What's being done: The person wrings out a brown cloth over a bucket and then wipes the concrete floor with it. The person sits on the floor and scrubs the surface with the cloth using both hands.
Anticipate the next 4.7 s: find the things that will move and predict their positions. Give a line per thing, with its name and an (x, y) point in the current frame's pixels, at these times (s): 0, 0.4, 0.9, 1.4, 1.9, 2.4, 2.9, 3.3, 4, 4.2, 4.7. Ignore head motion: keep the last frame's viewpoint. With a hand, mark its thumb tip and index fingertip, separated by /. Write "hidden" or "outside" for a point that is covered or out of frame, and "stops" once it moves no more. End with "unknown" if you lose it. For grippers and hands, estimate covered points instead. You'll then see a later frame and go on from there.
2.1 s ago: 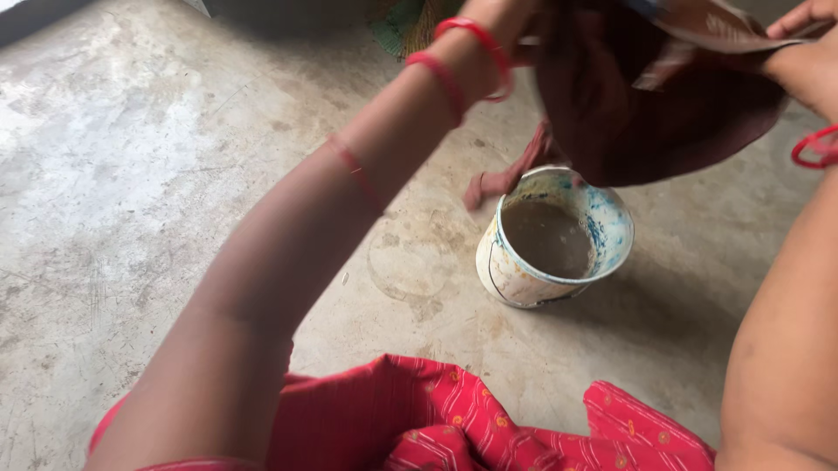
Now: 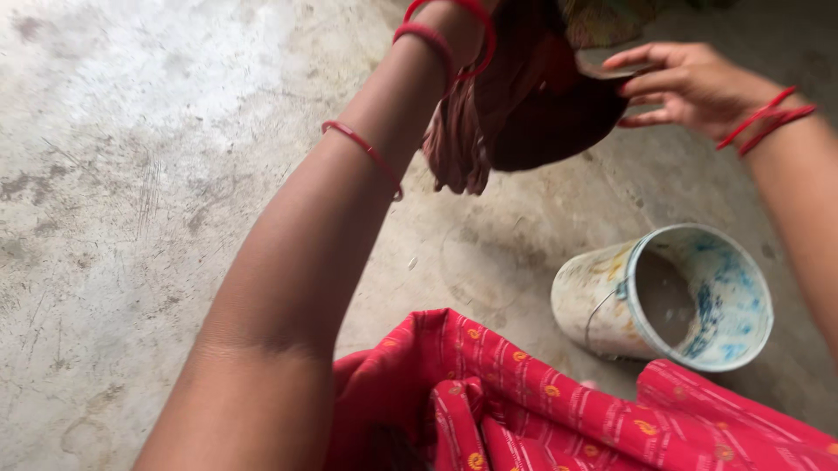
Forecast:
brown cloth: (517, 98) (514, 85) (529, 84) (531, 96) (646, 142) (796, 172) outside outside outside (822, 172) (631, 51)
white paint-stained bucket: (661, 298) (661, 298) (661, 298) (659, 294) (677, 251) (745, 256) (815, 302) outside outside stops
right hand: (625, 82)/(606, 64) (574, 4)/(566, 5) (654, 74)/(628, 47) (659, 246)/(632, 239) (721, 243)/(705, 239) (795, 266)/(787, 267) outside outside outside outside outside

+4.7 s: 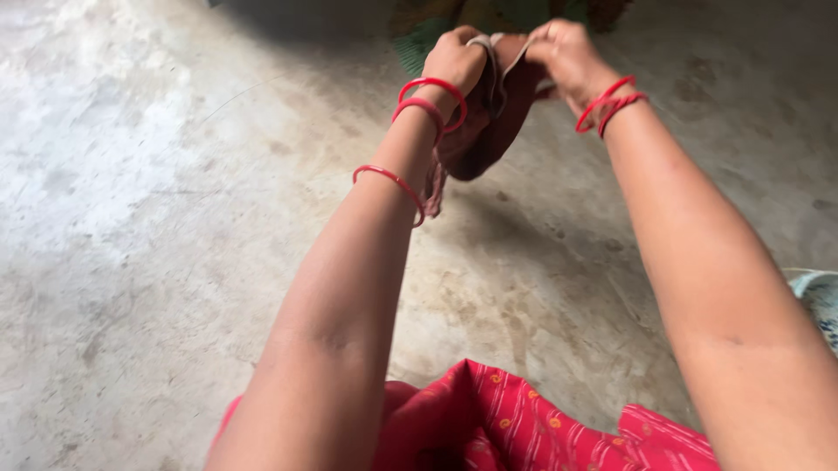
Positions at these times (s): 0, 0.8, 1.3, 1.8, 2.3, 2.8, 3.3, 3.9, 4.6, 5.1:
brown cloth: (487, 115) (324, 126) (357, 89) (373, 90) (390, 80) (390, 40) (433, 94) (386, 104) (408, 98) (406, 84)
left hand: (482, 39)/(485, 40) (325, 42)/(323, 44) (304, 42)/(311, 43) (312, 46)/(310, 44) (340, 64)/(322, 51) (291, 17)/(287, 29) (312, 98)/(305, 95) (315, 107)/(318, 89) (334, 97)/(318, 69) (295, 21)/(305, 52)
right hand: (522, 50)/(522, 48) (341, 30)/(333, 27) (326, 22)/(320, 15) outside outside outside outside (474, 46)/(457, 39) (467, 8)/(457, 11) outside

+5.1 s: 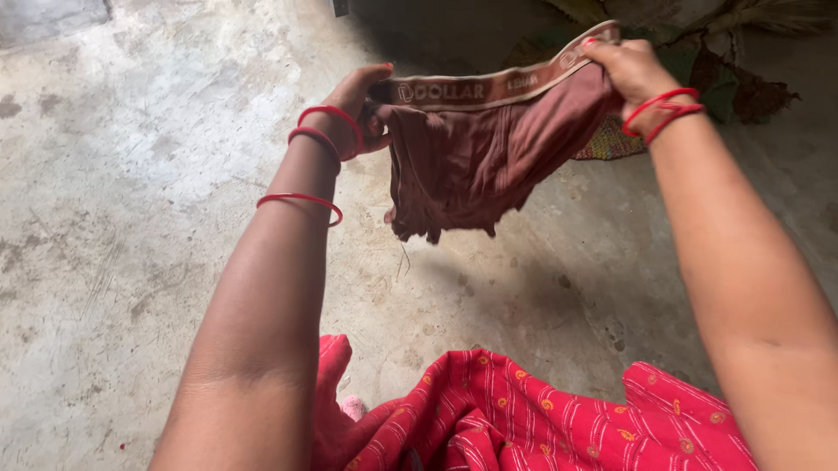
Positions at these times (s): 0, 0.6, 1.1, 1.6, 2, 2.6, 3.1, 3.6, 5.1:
brown cloth: (484, 150) (447, 168) (444, 171) (407, 167) (422, 172) (424, 173) (452, 174) (460, 163) (435, 129)
left hand: (388, 68)/(390, 97) (391, 87)/(382, 85) (430, 137)/(405, 117) (447, 124)/(441, 90) (361, 128)/(351, 92) (316, 105)/(307, 58) (418, 136)/(420, 101) (429, 142)/(427, 103) (389, 130)/(364, 112)
right hand: (583, 46)/(576, 53) (508, 90)/(515, 69) (460, 141)/(459, 127) (461, 115)/(459, 102) (402, 117)/(400, 108) (380, 124)/(374, 113) (462, 146)/(458, 133) (478, 145)/(470, 133) (398, 124)/(410, 82)

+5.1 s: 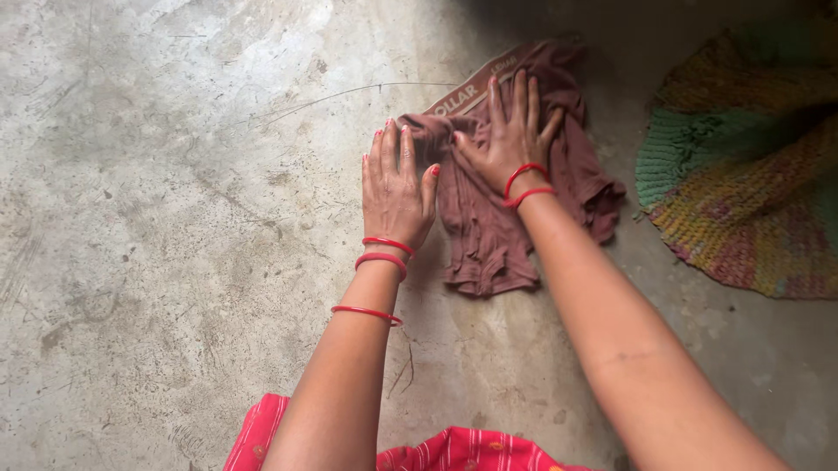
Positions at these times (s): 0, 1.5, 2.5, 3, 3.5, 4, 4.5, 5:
brown cloth: (511, 170) (549, 177) (491, 322) (638, 152) (670, 29) (575, 1) outside (611, 89)
multicolored knitted mat: (746, 170) (783, 171) (821, 194) stops
left hand: (436, 168)/(405, 128) (488, 203)/(467, 165) (443, 240)/(415, 202) (491, 178)/(468, 141) (521, 96)/(482, 59) (511, 90)/(485, 56) stops
right hand: (457, 142)/(495, 78) (570, 153)/(572, 111) (437, 349)/(447, 292) (618, 165)/(651, 125) (625, 22)/outside (531, 25)/outside outside (595, 119)/(604, 83)

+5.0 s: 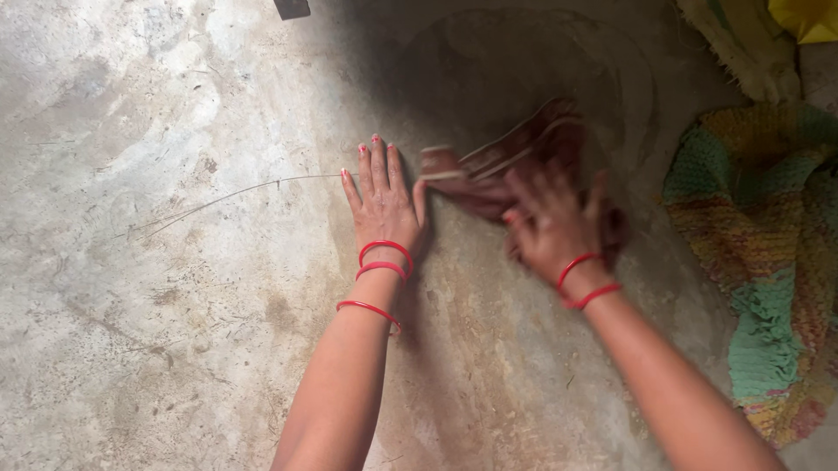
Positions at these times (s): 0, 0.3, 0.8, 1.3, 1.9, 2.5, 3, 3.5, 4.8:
brown cloth: (524, 177) (603, 90) (516, 112) (596, 124) (602, 71) (596, 70) (599, 65) (564, 49) outside
left hand: (419, 182)/(388, 144) (424, 183)/(388, 145) (419, 182)/(392, 142) (433, 153)/(402, 114) (457, 108)/(417, 76) (453, 108)/(415, 74) (465, 55)/(433, 13) (456, 60)/(428, 18) (458, 52)/(430, 13)
right hand: (511, 209)/(517, 169) (574, 75)/(609, 51) (480, 144)/(490, 97) (571, 120)/(602, 93) (572, 68)/(607, 37) (571, 69)/(605, 36) (570, 73)/(604, 36) (568, 94)/(553, 93) outside

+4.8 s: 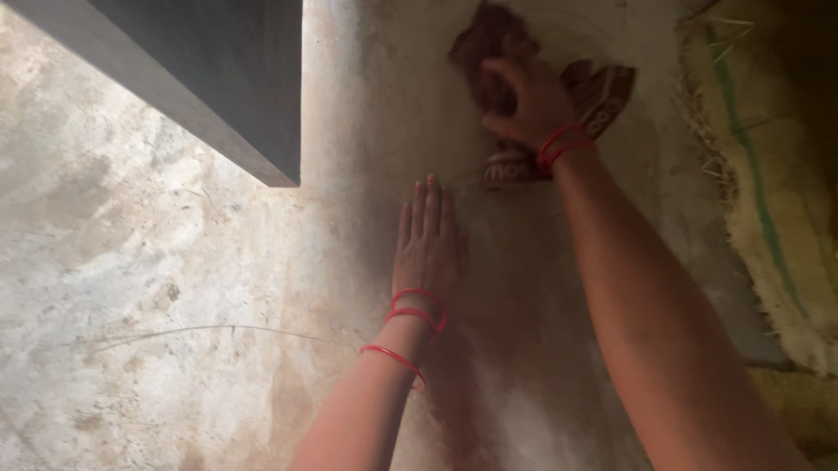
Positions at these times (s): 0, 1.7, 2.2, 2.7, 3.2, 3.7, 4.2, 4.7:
brown cloth: (537, 98) hidden hidden (667, 174) (664, 233) (661, 233) (652, 260) (440, 377)
left hand: (463, 230)/(443, 185) (470, 119)/(447, 116) unknown

